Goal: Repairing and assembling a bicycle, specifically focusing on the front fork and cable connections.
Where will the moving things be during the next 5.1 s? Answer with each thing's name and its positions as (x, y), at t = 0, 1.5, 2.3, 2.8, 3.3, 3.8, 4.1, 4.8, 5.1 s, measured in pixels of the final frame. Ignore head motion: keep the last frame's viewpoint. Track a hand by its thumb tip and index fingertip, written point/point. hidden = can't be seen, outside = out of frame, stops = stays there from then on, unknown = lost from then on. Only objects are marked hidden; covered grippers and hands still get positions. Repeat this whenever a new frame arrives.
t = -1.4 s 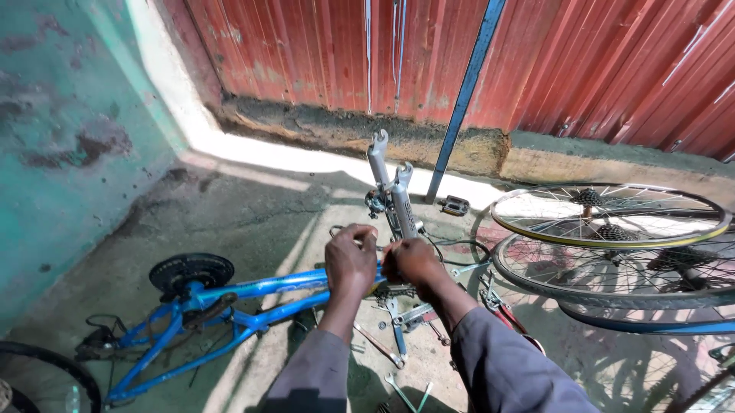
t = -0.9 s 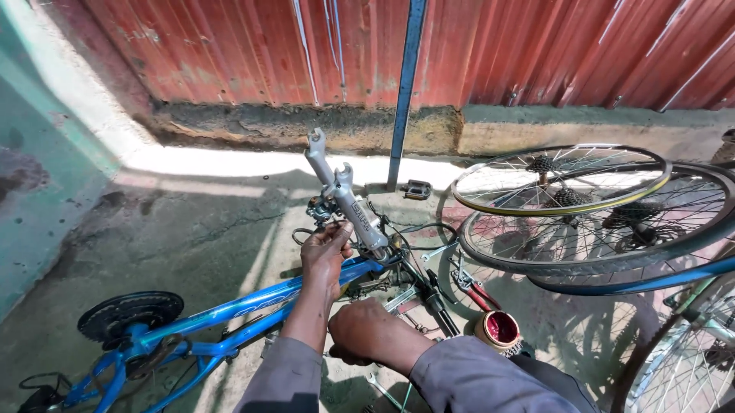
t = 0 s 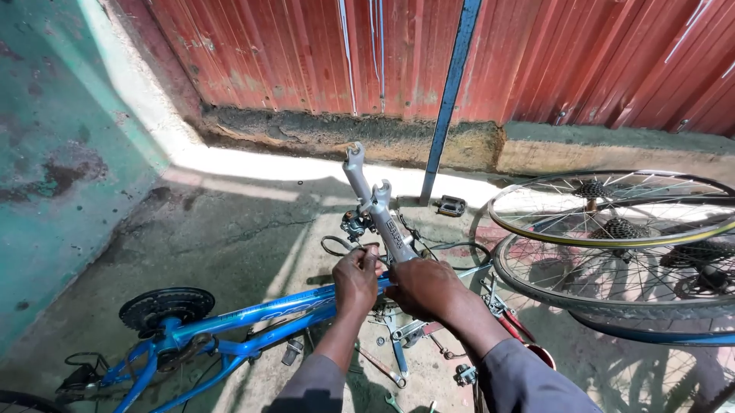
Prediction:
thin black brake cable: (455, 244) (474, 247) (469, 246) stops
left hand: (372, 249)/(376, 253) (344, 249)/(353, 245) (373, 249)/(377, 249) (375, 249)/(380, 249) (373, 249)/(377, 247) (372, 246)/(381, 249) (372, 248)/(380, 250) (368, 244)/(368, 244) (368, 244)/(370, 244)
right hand: (392, 292)/(398, 293) (407, 262)/(413, 264) (397, 267)/(407, 269) (398, 270)/(408, 266) stops

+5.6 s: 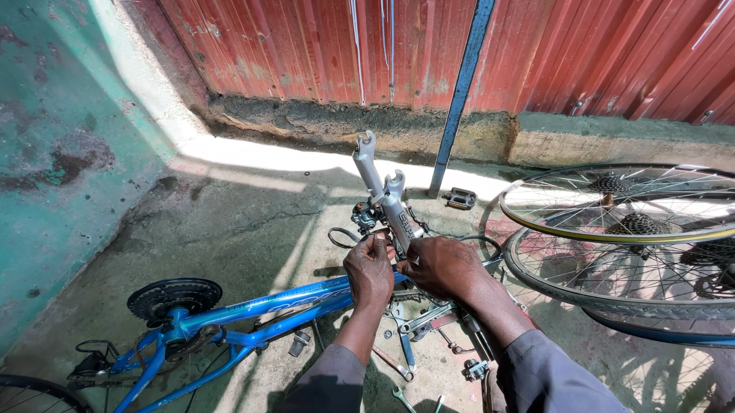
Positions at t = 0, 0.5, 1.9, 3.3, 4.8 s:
left hand: (378, 237)/(382, 235) (375, 238)/(382, 237) (349, 229)/(364, 229) (341, 226)/(350, 231) (355, 234)/(360, 234)
right hand: (411, 268)/(413, 263) (410, 266)/(413, 263) (398, 270)/(409, 270) (377, 240)/(376, 239) (394, 235)/(399, 250)

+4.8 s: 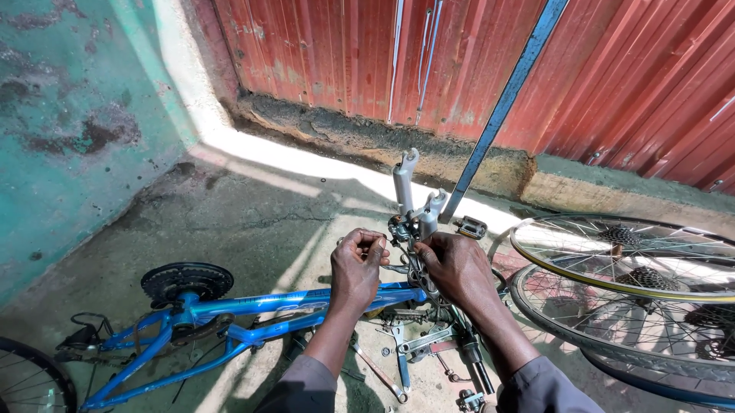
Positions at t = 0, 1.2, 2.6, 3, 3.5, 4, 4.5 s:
folding hex key multi-tool: hidden hidden outside outside (403, 370) (373, 331) (397, 305)
left hand: (380, 239)/(384, 239) (386, 239)/(390, 237) (396, 308)/(378, 321) (402, 326)/(387, 336) (399, 346)/(381, 360) (356, 318)/(355, 289) (383, 308)/(387, 298)
right hand: (421, 245)/(423, 260) (399, 241)/(400, 227) (419, 366)/(408, 366) outside (391, 377)/(408, 368) (374, 338)/(383, 315) (393, 321)/(412, 305)

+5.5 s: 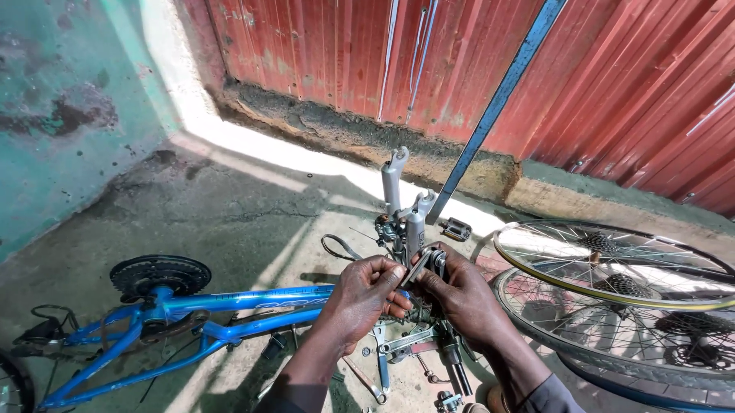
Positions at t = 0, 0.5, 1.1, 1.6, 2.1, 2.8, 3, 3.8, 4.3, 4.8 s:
folding hex key multi-tool: (427, 265) (410, 278) (408, 307) (414, 303) (407, 270) (409, 269) (409, 268) (414, 292) (417, 305) (426, 272)
left hand: (404, 274)/(407, 280) (383, 271)/(386, 271) (367, 242)/(367, 234) (378, 232)/(380, 227) (376, 233)/(380, 227) (376, 233)/(380, 225) (375, 238)/(381, 221) (377, 239)/(385, 226) (376, 238)/(384, 225) (378, 232)/(387, 225)
right hand: (417, 274)/(412, 270) (413, 262)/(395, 262) (414, 263)/(394, 271) (415, 259)/(397, 269) (382, 262)/(376, 243) (383, 265)/(377, 242) (383, 262)/(377, 241) (384, 263)/(379, 246) (420, 251)/(412, 249) (414, 216)/(403, 206)

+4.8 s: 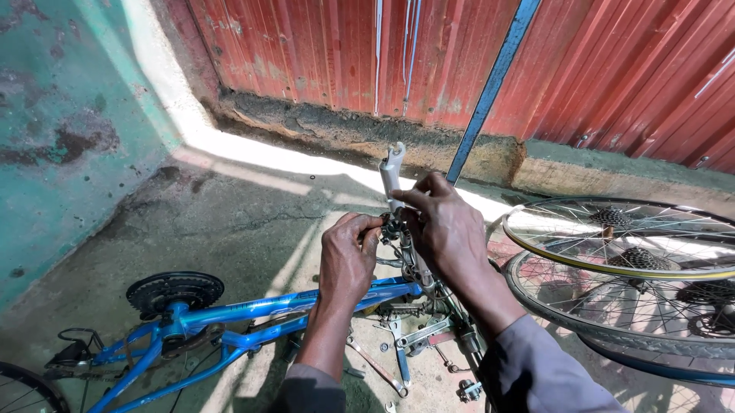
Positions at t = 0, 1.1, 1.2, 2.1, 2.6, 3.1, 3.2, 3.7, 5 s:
folding hex key multi-tool: (420, 266) (415, 278) (415, 277) (416, 279) hidden hidden hidden hidden (391, 317)
left hand: (373, 229)/(382, 221) (383, 215)/(393, 233) (382, 215)/(395, 232) (377, 230)/(383, 237) (378, 220)/(387, 238) (374, 222)/(376, 231) stops
right hand: (408, 210)/(395, 200) (396, 223)/(397, 224) (395, 223)/(398, 224) (394, 220)/(398, 224) (392, 221)/(395, 224) (391, 222)/(393, 224) (391, 222)/(393, 224) (390, 222)/(392, 223) (402, 276)/(386, 282)

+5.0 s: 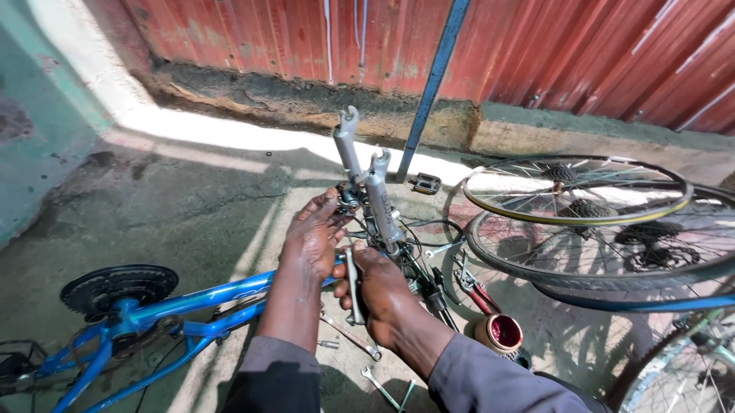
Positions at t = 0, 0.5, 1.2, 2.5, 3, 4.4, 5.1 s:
folding hex key multi-tool: (354, 287) (355, 268) (351, 241) (350, 241) (350, 238) (362, 244) (353, 239)
right hand: (362, 245)/(346, 253) (348, 241)/(339, 239) (351, 241)/(343, 232) (348, 242)/(338, 234) (346, 240)/(341, 231) (344, 239)/(344, 242) (347, 240)/(346, 248)

